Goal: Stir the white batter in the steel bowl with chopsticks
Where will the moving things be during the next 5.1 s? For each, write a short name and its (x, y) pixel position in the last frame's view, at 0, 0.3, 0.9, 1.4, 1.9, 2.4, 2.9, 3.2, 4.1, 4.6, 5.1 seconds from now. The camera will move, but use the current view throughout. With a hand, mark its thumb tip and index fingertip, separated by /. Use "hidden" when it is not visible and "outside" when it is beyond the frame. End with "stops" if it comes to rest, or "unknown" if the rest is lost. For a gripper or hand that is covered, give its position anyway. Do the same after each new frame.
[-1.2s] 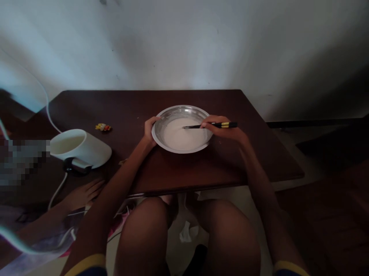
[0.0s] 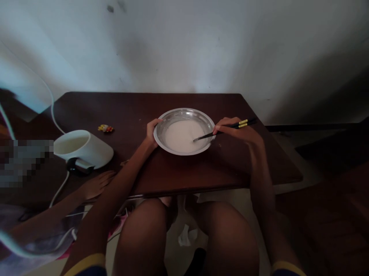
black chopsticks with gold bands: (224, 130) (220, 127) (207, 133) (223, 127) (207, 137) (215, 127) (221, 134) (223, 127) (224, 133) (217, 135) (216, 136)
right hand: (207, 129)/(207, 136) (206, 126)/(205, 132) (204, 131)/(203, 136) (206, 129)/(206, 134) (202, 134)/(201, 138) (206, 128)/(205, 133) (204, 133)/(204, 138) (206, 127)/(206, 132) (211, 134)/(209, 138) (208, 136)/(205, 139) (207, 135)/(203, 139)

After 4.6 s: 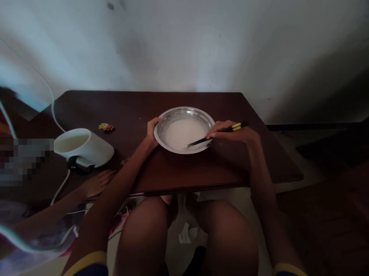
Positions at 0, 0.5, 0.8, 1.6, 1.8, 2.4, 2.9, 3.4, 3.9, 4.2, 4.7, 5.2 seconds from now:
black chopsticks with gold bands: (217, 134) (217, 135) (223, 123) (211, 125) (221, 134) (210, 127) (223, 128) (218, 134) (204, 131) (216, 135) (204, 130) (208, 124)
right hand: (208, 135)/(205, 138) (207, 134)/(204, 138) (210, 124)/(207, 128) (206, 126)/(203, 129) (209, 134)/(206, 138) (204, 128)/(202, 132) (208, 128)/(206, 133) (207, 133)/(206, 138) (201, 131)/(199, 134) (205, 133)/(203, 138) (201, 129)/(200, 134) (203, 125)/(201, 130)

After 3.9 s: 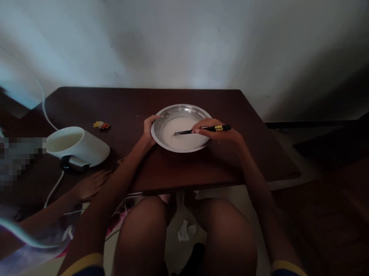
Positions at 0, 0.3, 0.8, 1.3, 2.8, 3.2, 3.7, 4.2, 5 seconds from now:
black chopsticks with gold bands: (203, 130) (216, 134) (204, 129) (207, 123) (228, 123) (203, 124) (207, 131) (219, 132) (207, 123)
right hand: (200, 130)/(198, 134) (204, 132)/(202, 138) (201, 128)/(199, 133) (202, 124)/(200, 129) (216, 123)/(214, 128) (195, 123)/(193, 128) (199, 132)/(197, 136) (208, 131)/(206, 136) (200, 123)/(198, 126)

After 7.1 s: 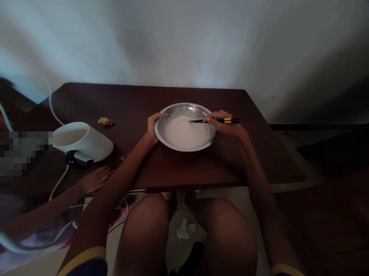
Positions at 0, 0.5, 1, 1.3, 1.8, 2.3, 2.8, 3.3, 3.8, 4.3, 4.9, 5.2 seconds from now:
black chopsticks with gold bands: (214, 121) (223, 122) (230, 126) (216, 121) (228, 124) (228, 129) (223, 130) (224, 131) (221, 132) (214, 131) (206, 130) (220, 123)
right hand: (206, 120)/(203, 125) (211, 121)/(208, 127) (212, 124)/(210, 129) (207, 121)/(204, 126) (213, 122)/(211, 129) (213, 128)/(210, 134) (212, 129)/(209, 135) (209, 129)/(207, 134) (210, 129)/(207, 135) (206, 131)/(203, 135) (196, 130)/(193, 134) (210, 122)/(206, 126)

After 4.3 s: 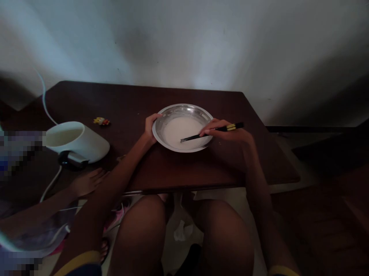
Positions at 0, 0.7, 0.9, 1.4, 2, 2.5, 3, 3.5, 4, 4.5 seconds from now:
black chopsticks with gold bands: (212, 133) (203, 131) (217, 124) (206, 127) (208, 127) (203, 131) (223, 134) (231, 128) (232, 128) (228, 129)
right hand: (204, 132)/(201, 137) (194, 132)/(190, 135) (207, 123)/(204, 127) (199, 126)/(195, 130) (201, 126)/(197, 129) (197, 132)/(193, 134) (212, 134)/(209, 138) (216, 127)/(214, 133) (216, 127)/(213, 133) (215, 128)/(211, 132)

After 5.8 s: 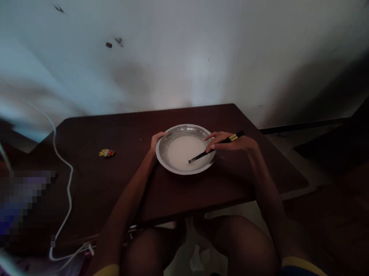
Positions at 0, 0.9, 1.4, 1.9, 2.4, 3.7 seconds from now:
black chopsticks with gold bands: (216, 147) (214, 136) (205, 141) (208, 150) (219, 145) (208, 150)
right hand: (208, 148)/(204, 152) (207, 135)/(203, 139) (200, 141)/(196, 144) (201, 152)/(198, 156) (210, 147)/(208, 152) (199, 152)/(196, 157)

